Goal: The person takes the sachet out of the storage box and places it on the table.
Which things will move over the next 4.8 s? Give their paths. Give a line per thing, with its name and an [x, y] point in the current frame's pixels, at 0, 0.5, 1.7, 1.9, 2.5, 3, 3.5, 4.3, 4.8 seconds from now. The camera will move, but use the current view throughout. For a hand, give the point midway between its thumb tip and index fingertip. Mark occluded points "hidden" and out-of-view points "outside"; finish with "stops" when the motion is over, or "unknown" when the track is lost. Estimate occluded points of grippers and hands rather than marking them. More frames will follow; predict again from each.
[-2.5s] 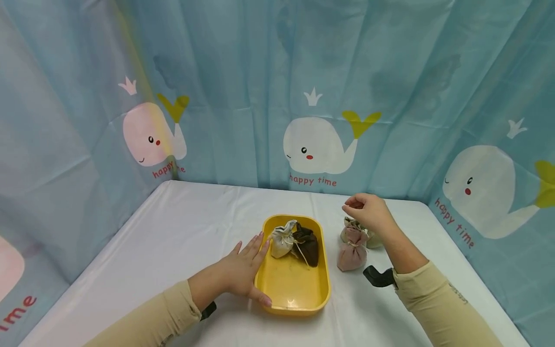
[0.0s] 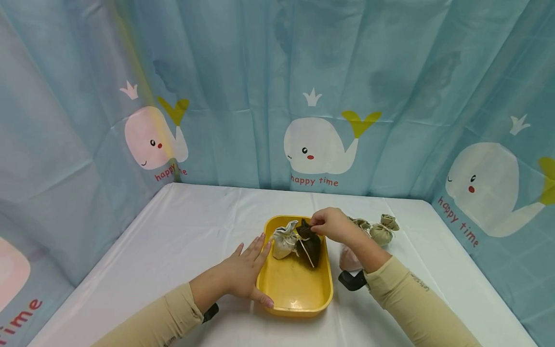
dark brown drawstring sachet: [309, 245] [311, 240] [352, 224] [359, 224] [385, 229] [392, 237] [389, 247] [382, 255] [381, 255]
right hand: [306, 232] [313, 226] [362, 209] [370, 209] [399, 212] [404, 222] [398, 233] [391, 242] [387, 244]

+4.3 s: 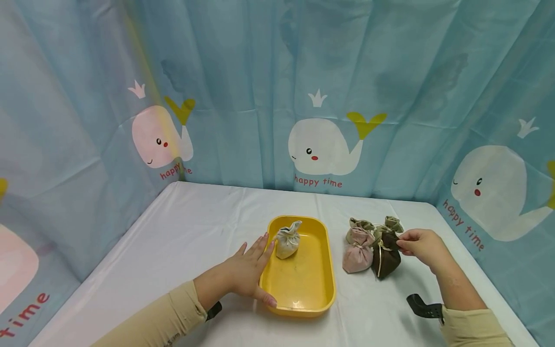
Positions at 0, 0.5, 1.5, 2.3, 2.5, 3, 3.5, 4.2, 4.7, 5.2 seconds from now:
right hand: [395, 244] [391, 246] [382, 225] [329, 219] [315, 221] [294, 230] [287, 233] [283, 230] [284, 228] [286, 227]

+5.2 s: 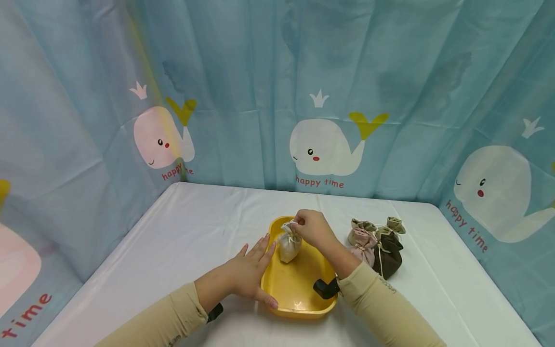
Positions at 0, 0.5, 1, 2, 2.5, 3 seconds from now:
cream drawstring sachet: [290, 244] [294, 237] [317, 231] [380, 255] [385, 275] [381, 281]
right hand: [288, 228] [294, 220] [321, 213] [389, 237] [395, 259] [386, 266]

